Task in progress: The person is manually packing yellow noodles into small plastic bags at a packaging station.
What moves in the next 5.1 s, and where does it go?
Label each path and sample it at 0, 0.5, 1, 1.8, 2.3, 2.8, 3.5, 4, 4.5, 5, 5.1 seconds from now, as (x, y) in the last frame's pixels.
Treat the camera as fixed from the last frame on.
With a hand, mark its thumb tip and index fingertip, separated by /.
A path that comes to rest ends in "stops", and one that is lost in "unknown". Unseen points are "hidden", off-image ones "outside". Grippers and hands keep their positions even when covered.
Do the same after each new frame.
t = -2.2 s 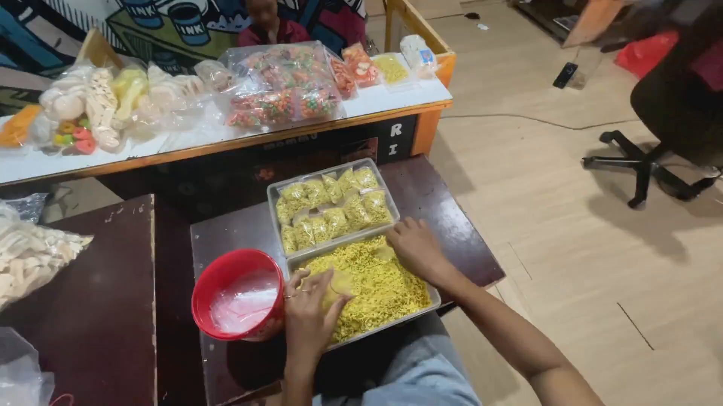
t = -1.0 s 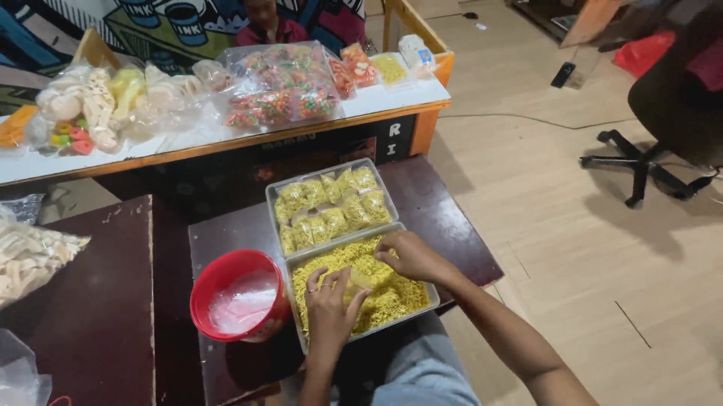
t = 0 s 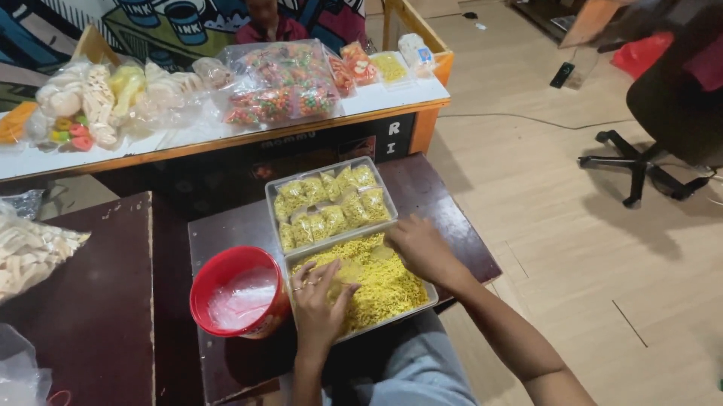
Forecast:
small clear zip bag: (345, 279) (339, 286) (339, 286) (364, 275) (358, 274) (352, 282) (338, 289) (343, 285) (360, 275) stops
small translucent plastic scoop: (382, 251) hidden hidden (375, 260) (381, 243) (370, 267) (370, 269) (370, 270) (366, 264) (372, 253) (373, 245)
left hand: (355, 288)/(338, 260) (351, 299)/(333, 271) (349, 298)/(333, 272) (377, 281)/(362, 256) (367, 278)/(352, 256) (362, 295)/(347, 268) (349, 299)/(334, 274) (354, 297)/(335, 272) (369, 284)/(351, 261) stops
right hand: (388, 243)/(385, 244) (378, 261)/(378, 269) (368, 266)/(369, 275) (380, 249)/(381, 251) (390, 237)/(390, 234) (372, 255)/(374, 255) (368, 261)/(375, 269) (375, 258)/(372, 264) (374, 254)/(376, 255) (380, 242)/(376, 240) (382, 240)/(378, 236)

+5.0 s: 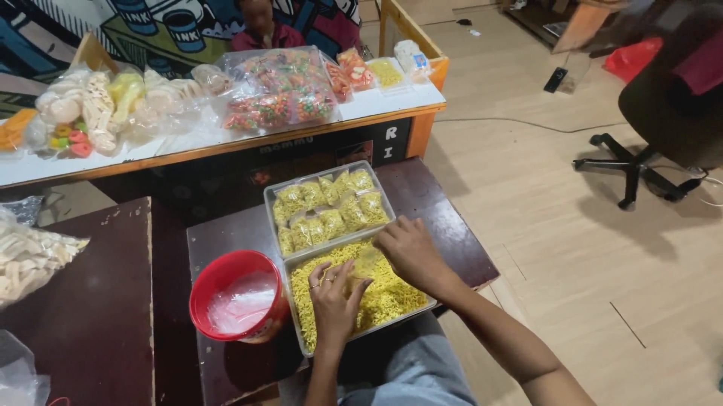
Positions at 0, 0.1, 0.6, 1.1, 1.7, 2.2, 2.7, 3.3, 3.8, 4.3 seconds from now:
small clear zip bag: (358, 274) (356, 275) (343, 280) (343, 279) (347, 282) (363, 274) (341, 285) (340, 288) (350, 283) (355, 276)
small translucent plastic scoop: (371, 255) (372, 248) (380, 257) (377, 263) (373, 271) (368, 264) (380, 251) (376, 259) (372, 267) (361, 263)
left hand: (369, 283)/(351, 259) (365, 284)/(349, 260) (353, 289)/(336, 266) (353, 289)/(334, 266) (356, 292)/(338, 267) (371, 282)/(358, 260) (348, 295)/(334, 274) (350, 301)/(332, 276) (361, 294)/(345, 270) (363, 284)/(347, 262)
right hand: (379, 245)/(374, 243) (381, 242)/(377, 239) (391, 248)/(384, 248) (371, 265)/(373, 272) (371, 256)/(371, 260) (378, 262)/(370, 255) (391, 243)/(381, 241) (373, 260)/(381, 278) (375, 253)/(373, 256) (369, 255)/(366, 251)

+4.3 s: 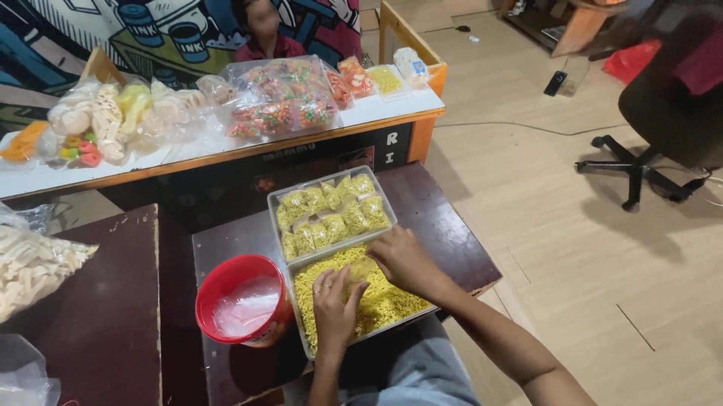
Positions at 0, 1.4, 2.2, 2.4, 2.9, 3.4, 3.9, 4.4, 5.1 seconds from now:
small clear zip bag: (357, 279) (345, 288) (361, 279) (358, 282) (339, 289) (331, 293) (346, 292) (362, 289) (357, 292)
small translucent plastic scoop: (363, 265) (374, 279) (363, 265) (362, 268) (378, 252) (378, 260) (379, 269) (367, 264) (372, 251)
left hand: (365, 286)/(348, 265) (355, 299)/(336, 274) (363, 283)/(350, 254) (374, 291)/(342, 253) (342, 289)/(340, 275) (334, 292)/(334, 281) (354, 291)/(349, 279) (370, 283)/(367, 273) (360, 284)/(359, 271)
right hand: (370, 257)/(367, 253) (372, 266)/(370, 269) (370, 262)/(365, 256) (376, 262)/(364, 258) (391, 247)/(383, 242) (376, 271)/(375, 281) (377, 254)/(373, 255) (374, 258)/(368, 253) (385, 245)/(378, 238)

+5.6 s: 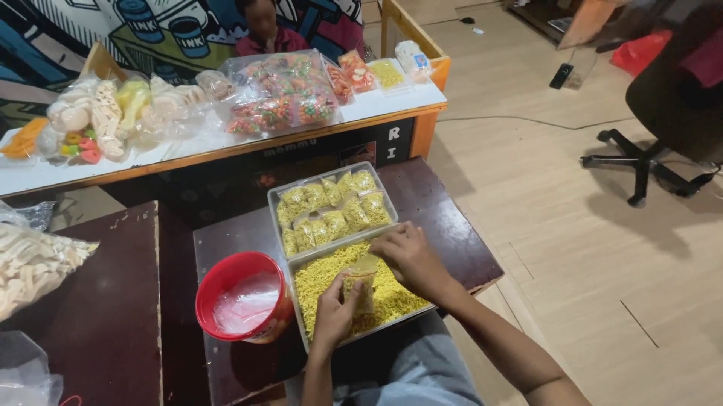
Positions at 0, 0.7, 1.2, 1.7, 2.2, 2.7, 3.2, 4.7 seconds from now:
small translucent plastic scoop: (365, 263) (372, 255) (373, 246) (357, 275) (361, 268) (365, 268) hidden hidden
left hand: (361, 282)/(360, 267) (360, 282)/(362, 269) (352, 284)/(352, 271) (360, 284)/(362, 272) (355, 283)/(357, 273) (355, 281)/(358, 273) (343, 278)/(345, 272) (348, 283)/(349, 278)
right hand: (378, 255)/(370, 250) (383, 243)/(376, 244) (387, 244)/(378, 235) (372, 267)/(362, 266) (376, 262)/(368, 258) (379, 260)/(371, 255) (367, 266)/(360, 256) (362, 277)/(362, 274)

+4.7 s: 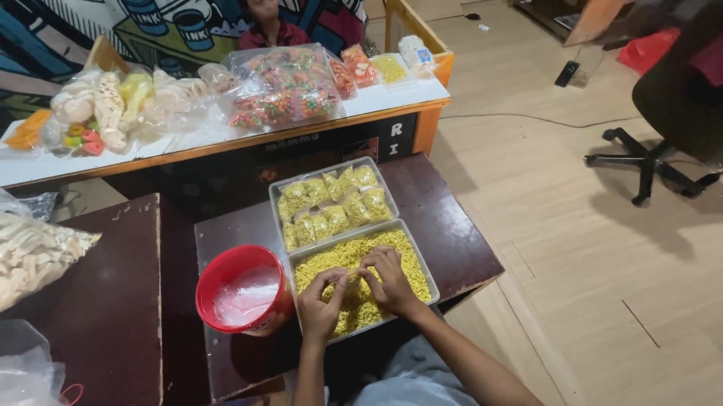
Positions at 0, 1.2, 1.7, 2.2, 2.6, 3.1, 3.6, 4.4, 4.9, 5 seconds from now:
left hand: (346, 279)/(347, 274) (347, 279)/(347, 276) (351, 282)/(351, 279) (353, 283)/(353, 279) (349, 283)/(349, 280) (349, 285)/(347, 283) (335, 284)/(336, 281) (352, 284)/(351, 280) (350, 285)/(342, 288) (349, 285)/(338, 292)

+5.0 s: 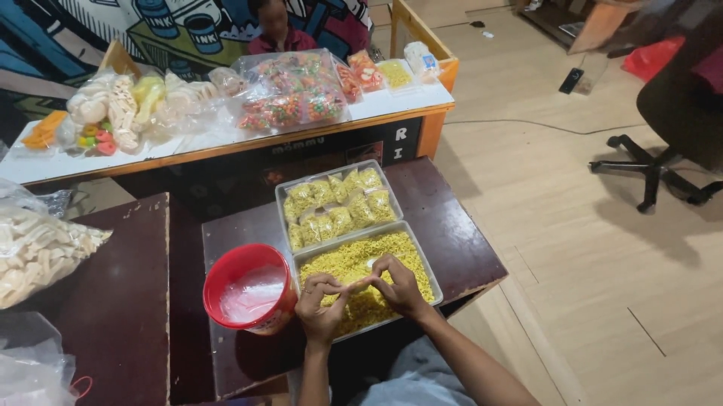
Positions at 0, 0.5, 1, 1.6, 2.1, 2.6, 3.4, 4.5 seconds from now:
small clear zip bag: (360, 290) (364, 285) (351, 283) (333, 215) stops
small clear zip bag: hidden hidden hidden hidden hidden hidden (269, 282) (328, 255)
left hand: (353, 285)/(341, 291) (347, 283)/(348, 278) (331, 280)/(328, 282) (333, 285)/(327, 281) (322, 293)/(318, 287) (273, 311)/(262, 300) (260, 276)/(263, 270) (328, 266)/(308, 242)
right hand: (368, 277)/(374, 277) (376, 270)/(381, 272) (352, 296)/(351, 266) (322, 214)/(339, 205) (342, 233)/(341, 232) (347, 258)/(345, 255) (351, 260)/(350, 256) (350, 266)/(344, 259)

